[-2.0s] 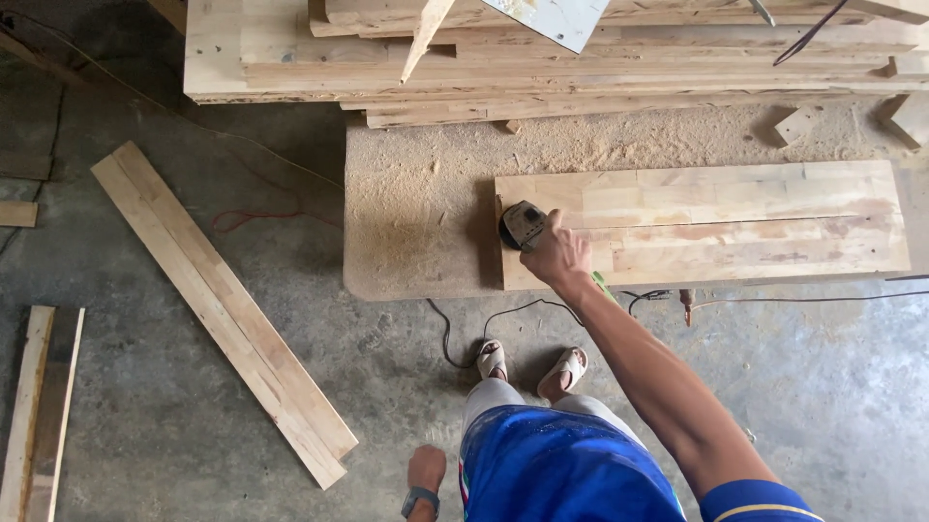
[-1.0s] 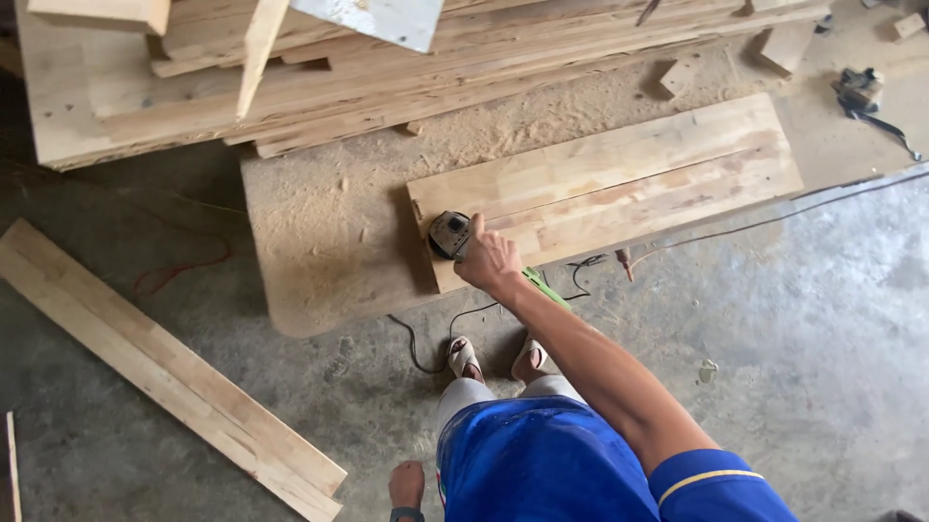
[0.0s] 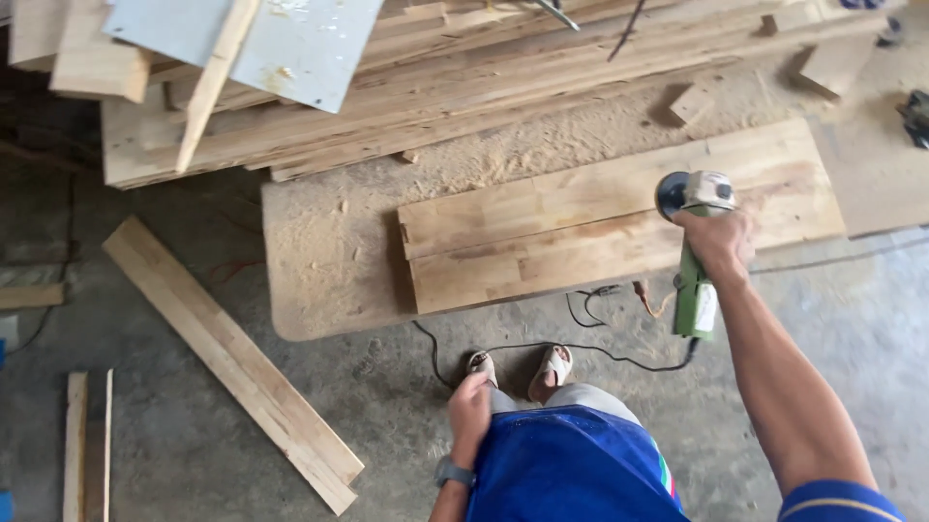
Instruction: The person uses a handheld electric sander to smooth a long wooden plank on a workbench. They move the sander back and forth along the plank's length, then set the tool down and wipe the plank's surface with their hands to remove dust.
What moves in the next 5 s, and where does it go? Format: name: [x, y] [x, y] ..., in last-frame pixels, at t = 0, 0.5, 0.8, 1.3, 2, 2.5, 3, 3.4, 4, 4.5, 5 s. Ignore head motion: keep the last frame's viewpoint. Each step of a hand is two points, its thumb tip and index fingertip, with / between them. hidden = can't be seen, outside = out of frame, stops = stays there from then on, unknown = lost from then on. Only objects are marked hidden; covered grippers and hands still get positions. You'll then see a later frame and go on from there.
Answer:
green handheld electric sander: [700, 257] [474, 278] [388, 292] [346, 289] [322, 244] stops
left hand: [483, 388]/[488, 373] [492, 364]/[459, 330] [394, 372]/[365, 342] [360, 331]/[351, 323] [331, 292]/[297, 269] [331, 290]/[293, 260] [465, 173]/[449, 192] [464, 182]/[465, 183] [671, 192]/[668, 194] [693, 200]/[697, 197] [684, 217]/[674, 185]
right hand: [673, 216]/[728, 215] [461, 241]/[466, 250] [381, 253]/[383, 253] [340, 253]/[339, 264] [553, 330]/[547, 325] [623, 316]/[629, 312] [750, 199]/[769, 199] [747, 197]/[764, 197] [739, 208]/[752, 204] [728, 219]/[746, 205] [729, 215]/[744, 199]

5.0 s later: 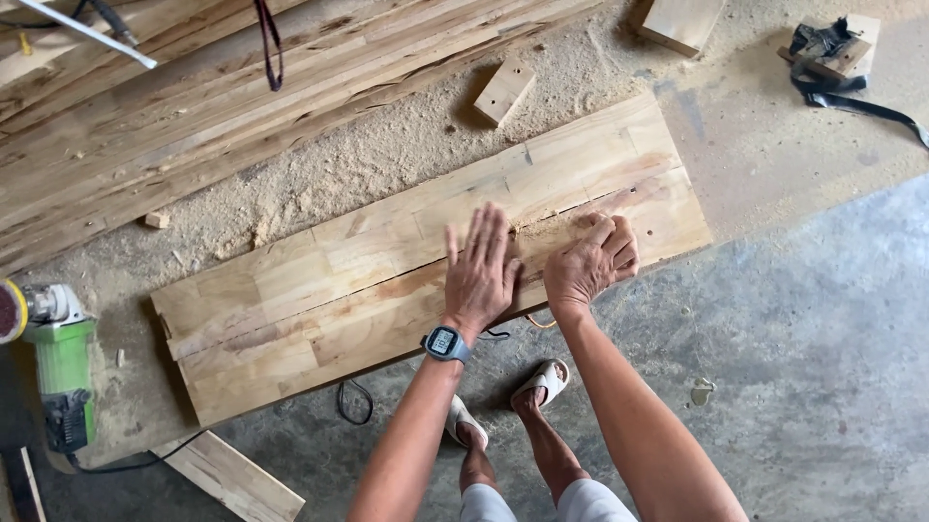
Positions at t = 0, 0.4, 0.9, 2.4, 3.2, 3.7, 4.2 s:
left hand: [518, 255]/[503, 212] [534, 238]/[515, 195] [530, 236]/[526, 211] [568, 252]/[543, 204] [526, 242]/[476, 204] [430, 247]/[391, 218] [595, 251]/[586, 196]
right hand: [576, 242]/[589, 220] [589, 233]/[589, 216] [629, 214]/[637, 199] [627, 216]/[635, 200] [628, 212]/[633, 195] [641, 212]/[661, 195] [645, 220]/[660, 198]

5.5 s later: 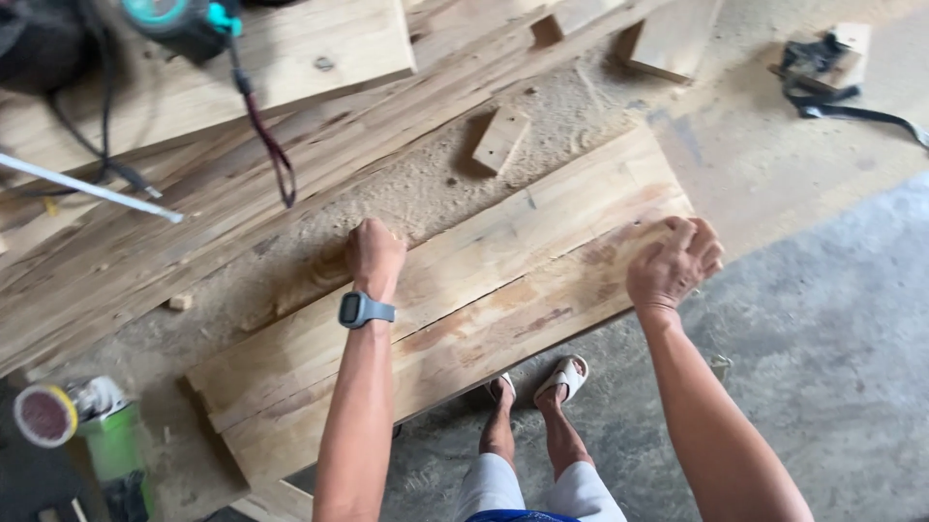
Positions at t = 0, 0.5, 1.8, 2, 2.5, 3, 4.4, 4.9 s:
left hand: [399, 239]/[392, 242] [557, 259]/[559, 264] [589, 290]/[591, 241] [573, 301]/[578, 255] [605, 292]/[590, 240] [558, 296]/[523, 256] [563, 300]/[571, 255] [569, 290]/[552, 237]

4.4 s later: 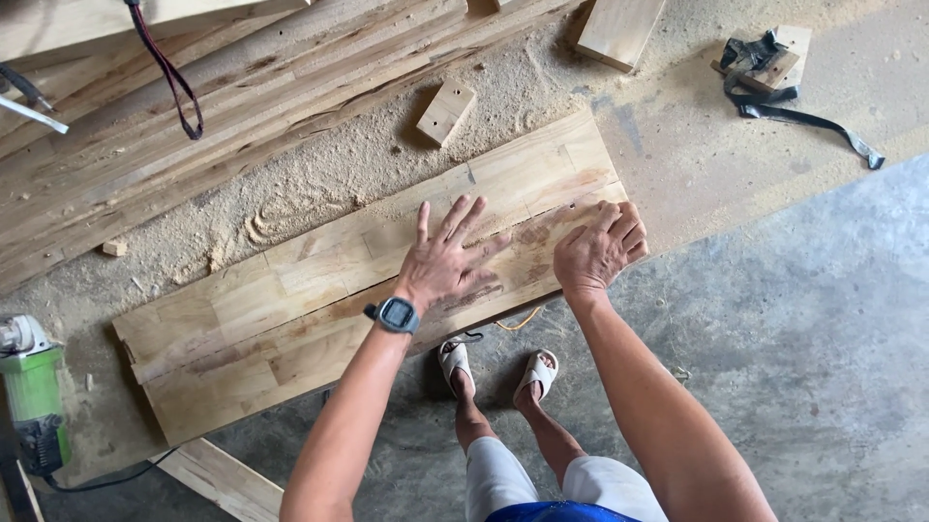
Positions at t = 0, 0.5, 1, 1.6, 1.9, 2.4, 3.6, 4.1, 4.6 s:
left hand: [498, 277]/[511, 234] [507, 269]/[496, 215] [506, 268]/[512, 221] [499, 270]/[503, 232] [509, 265]/[508, 213] [522, 269]/[507, 221] [524, 279]/[506, 243] [250, 347]/[198, 355] [265, 342]/[215, 351]
right hand: [584, 234]/[599, 211] [584, 233]/[599, 211] [583, 234]/[598, 213] [584, 233]/[599, 212] [584, 235]/[599, 212] [583, 234]/[598, 212] [584, 232]/[600, 212] [589, 220]/[603, 202] [477, 137]/[548, 135]

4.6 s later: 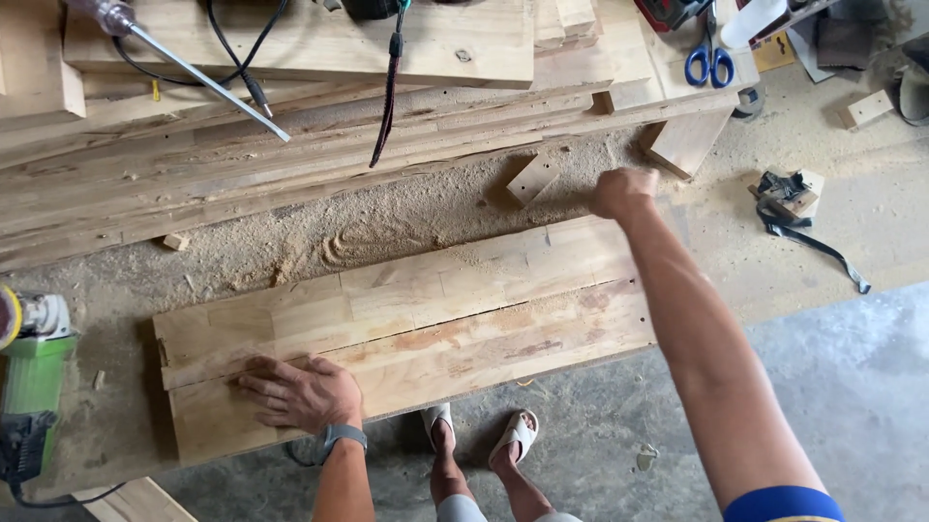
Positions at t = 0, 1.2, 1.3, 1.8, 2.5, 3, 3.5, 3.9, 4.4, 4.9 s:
right hand: [554, 203]/[613, 213] [529, 212]/[536, 208] [535, 209]/[537, 212] [620, 263]/[629, 260] [600, 299]/[612, 267] [589, 311]/[632, 284] [599, 297]/[639, 273] [584, 301]/[615, 270] [569, 309]/[591, 277] [568, 311]/[587, 274]

